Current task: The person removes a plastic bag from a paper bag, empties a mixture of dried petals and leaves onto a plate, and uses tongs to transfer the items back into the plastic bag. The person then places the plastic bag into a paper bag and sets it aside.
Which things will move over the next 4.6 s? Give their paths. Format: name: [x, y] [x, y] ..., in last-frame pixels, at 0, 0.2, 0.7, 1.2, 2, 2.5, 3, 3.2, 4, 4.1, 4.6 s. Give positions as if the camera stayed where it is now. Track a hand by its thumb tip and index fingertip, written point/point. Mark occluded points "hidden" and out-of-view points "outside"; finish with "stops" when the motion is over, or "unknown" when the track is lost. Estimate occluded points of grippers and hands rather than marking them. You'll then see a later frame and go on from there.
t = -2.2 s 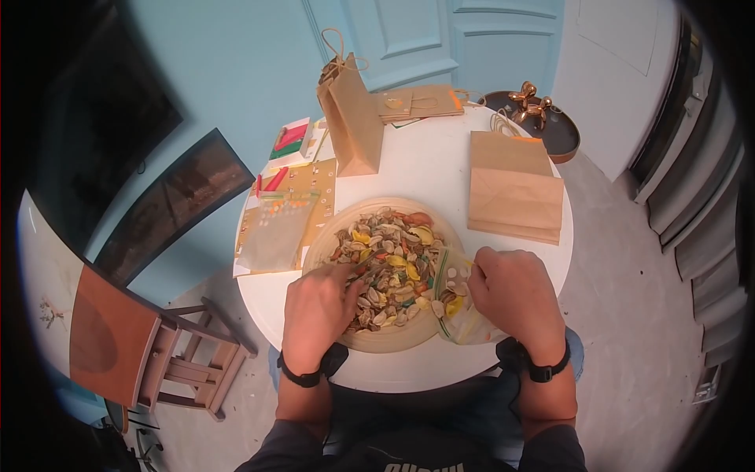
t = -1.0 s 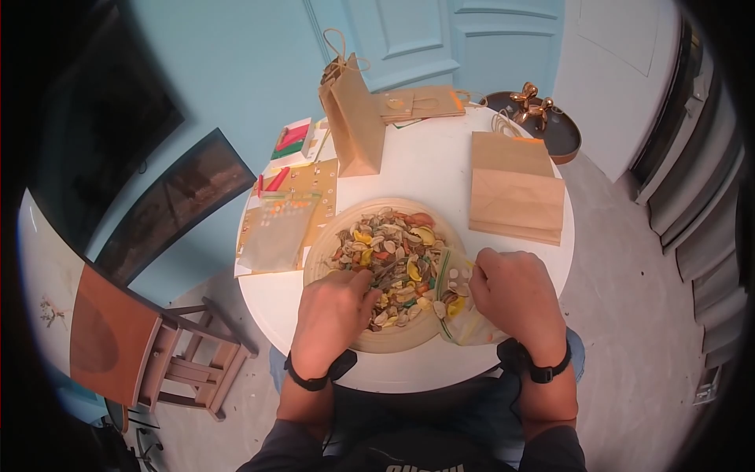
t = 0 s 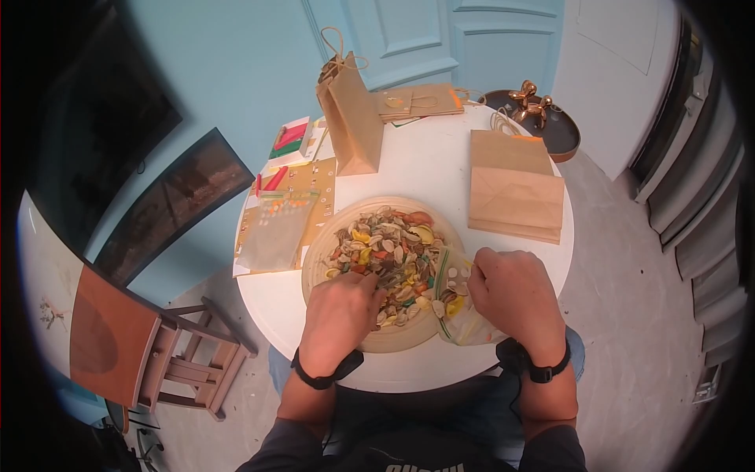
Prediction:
small metal tongs: [385, 278] [385, 279] [388, 277] [384, 274] [380, 285] [384, 282] [395, 283] [390, 280] [326, 259] [326, 258] [332, 270]
left hand: [379, 293]/[371, 289] [378, 293]/[368, 290] [383, 292]/[373, 291] [372, 289]/[365, 284] [382, 304]/[369, 287] [373, 297]/[362, 298] [383, 300]/[371, 301] [379, 295]/[367, 296] [333, 273]/[320, 260] [332, 272]/[319, 260] [330, 280]/[320, 270]

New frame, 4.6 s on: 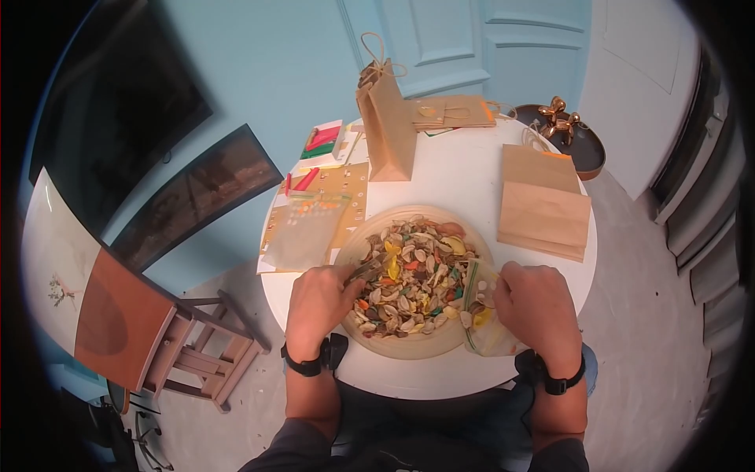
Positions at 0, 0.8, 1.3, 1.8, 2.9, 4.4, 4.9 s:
small metal tongs: [363, 275] [447, 320] [367, 280] [370, 275] [369, 269] [444, 313] [380, 282]
clear plastic zip bag with green seal: [491, 312] [496, 313] [493, 314] [492, 314] [496, 315] [500, 313] [521, 299]
left hand: [361, 285]/[351, 273] [430, 337]/[433, 313] [364, 291]/[351, 285] [363, 286]/[353, 286] [369, 281]/[355, 266] [435, 333]/[430, 307] [372, 303]/[361, 281]
right hand: [502, 282]/[512, 291] [505, 286]/[516, 293] [504, 286]/[515, 293] [499, 284]/[512, 293] [511, 287]/[520, 296] [517, 285]/[526, 293] [551, 274]/[554, 281]

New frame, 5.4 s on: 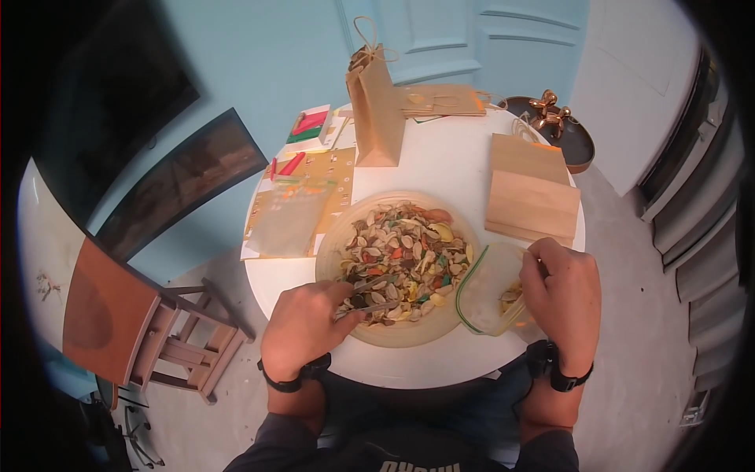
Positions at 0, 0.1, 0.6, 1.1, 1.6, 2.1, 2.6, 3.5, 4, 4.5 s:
small metal tongs: [368, 296] [363, 295] [341, 286] [346, 283] [350, 280] [404, 275] [345, 262] [363, 277] [364, 275] [386, 271]
clear plastic zip bag with green seal: [495, 290] [493, 289] [487, 291] [488, 294] [487, 297] [482, 298] stops
left hand: [358, 316]/[345, 302] [355, 316]/[342, 302] [340, 301]/[325, 292] [345, 300]/[332, 294] [346, 292]/[332, 293] [387, 296]/[379, 287] [337, 277]/[325, 269] [357, 289]/[342, 285] [358, 284]/[346, 284] [375, 287]/[366, 276]
right hand: [531, 257]/[536, 265] [527, 256]/[532, 264] [519, 260]/[523, 266] [519, 263]/[525, 271] [515, 269]/[522, 275] [498, 266]/[508, 278] [502, 267]/[513, 277] [495, 270]/[506, 281] stops

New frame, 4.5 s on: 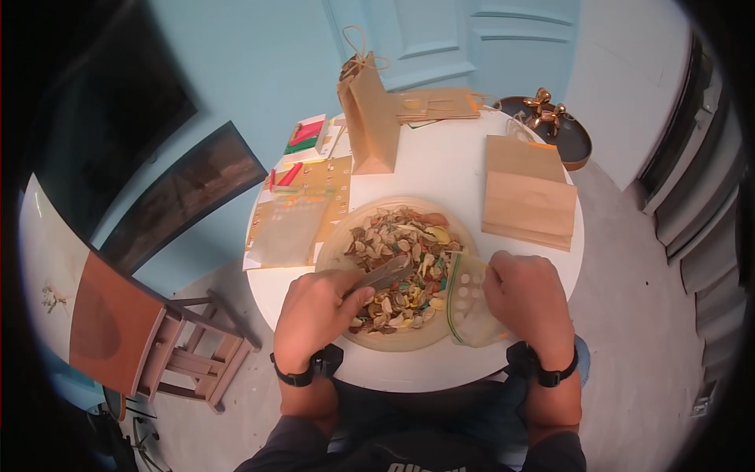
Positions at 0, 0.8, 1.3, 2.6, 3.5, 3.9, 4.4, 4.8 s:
small metal tongs: [382, 276] [360, 288] [355, 281] [359, 287] [324, 287] [352, 298] [350, 292] [404, 288]
left hand: [371, 293]/[363, 282] [350, 298]/[336, 298] [344, 292]/[334, 293] [363, 303]/[349, 285] [315, 305]/[303, 305] [348, 310]/[330, 314] [342, 304]/[328, 306] [398, 309]/[388, 291]
right hand: [491, 273]/[501, 281] [490, 271]/[501, 280] [485, 273]/[497, 281] [493, 268]/[502, 278] [513, 267]/[519, 273] [507, 267]/[514, 276] [501, 270]/[510, 279] [490, 273]/[500, 282]

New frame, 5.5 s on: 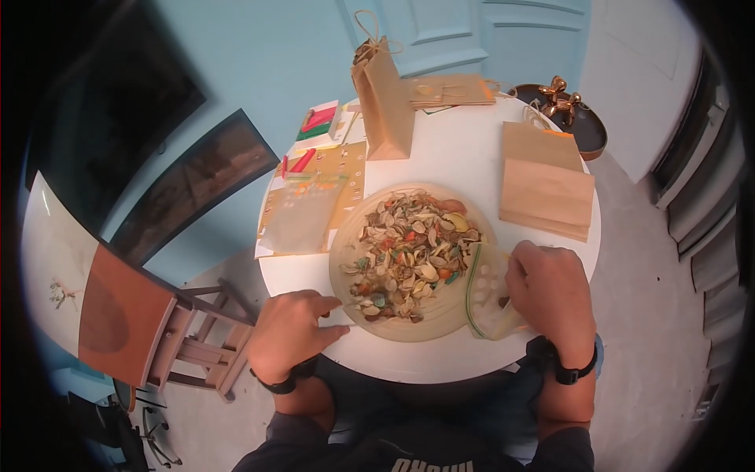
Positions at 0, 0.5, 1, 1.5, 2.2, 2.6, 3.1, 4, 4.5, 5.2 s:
small metal tongs: [347, 307] [376, 320] [366, 266] [371, 279] [372, 270] [451, 300] [437, 211] [419, 209] [427, 208] [471, 292]
clear plastic zip bag with green seal: [497, 294] [495, 291] [498, 293] [497, 294] [498, 295] [499, 294] [526, 283] [531, 288] [531, 289] [517, 284]
left hand: [340, 330]/[336, 304] [372, 337]/[370, 309] [363, 292]/[350, 271] [372, 295]/[357, 285] [367, 290]/[358, 278] [442, 323]/[439, 297] [434, 231]/[418, 220] [409, 219]/[397, 211] [414, 214]/[401, 211] [447, 310]/[446, 285]
right hand: [515, 264]/[526, 273] [512, 262]/[523, 270] [520, 260]/[532, 272] [516, 263]/[528, 275] [516, 264]/[526, 274] [517, 261]/[527, 271] [557, 251]/[562, 261] [561, 254]/[565, 266] [561, 257]/[566, 267] [542, 247]/[544, 255]

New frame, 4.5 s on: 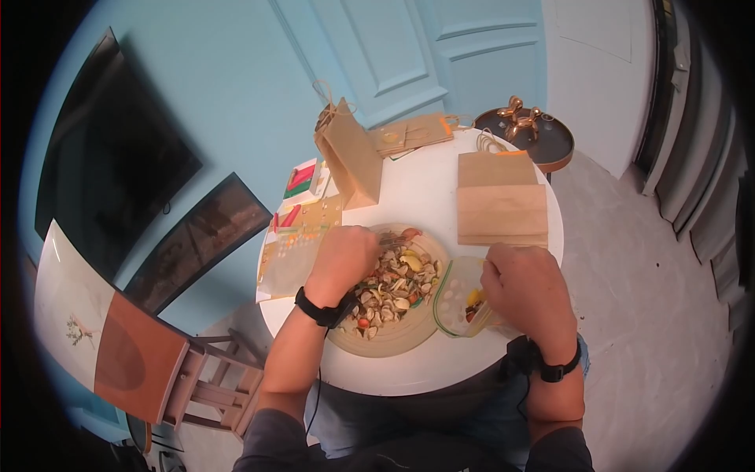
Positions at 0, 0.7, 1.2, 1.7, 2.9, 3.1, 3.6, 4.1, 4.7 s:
small metal tongs: [387, 244] [415, 306] [318, 277] [341, 287] [344, 290] [378, 292] [340, 283] [350, 304] [356, 303]
clear plastic zip bag with green seal: [467, 297] [461, 296] [452, 291] [443, 292] [444, 294] stops
left hand: [376, 251]/[365, 250] [395, 323]/[392, 302] [315, 289]/[306, 297] [335, 298]/[325, 300] [336, 303]/[329, 303] [367, 311]/[358, 300] [340, 300]/[330, 289] [345, 319]/[333, 313] [353, 314]/[342, 314]
right hand: [490, 265]/[499, 273] [477, 261]/[484, 267] [475, 256]/[481, 261] [458, 260]/[465, 264] [457, 264]/[467, 271] [456, 265]/[467, 273] [462, 268]/[470, 274] stops

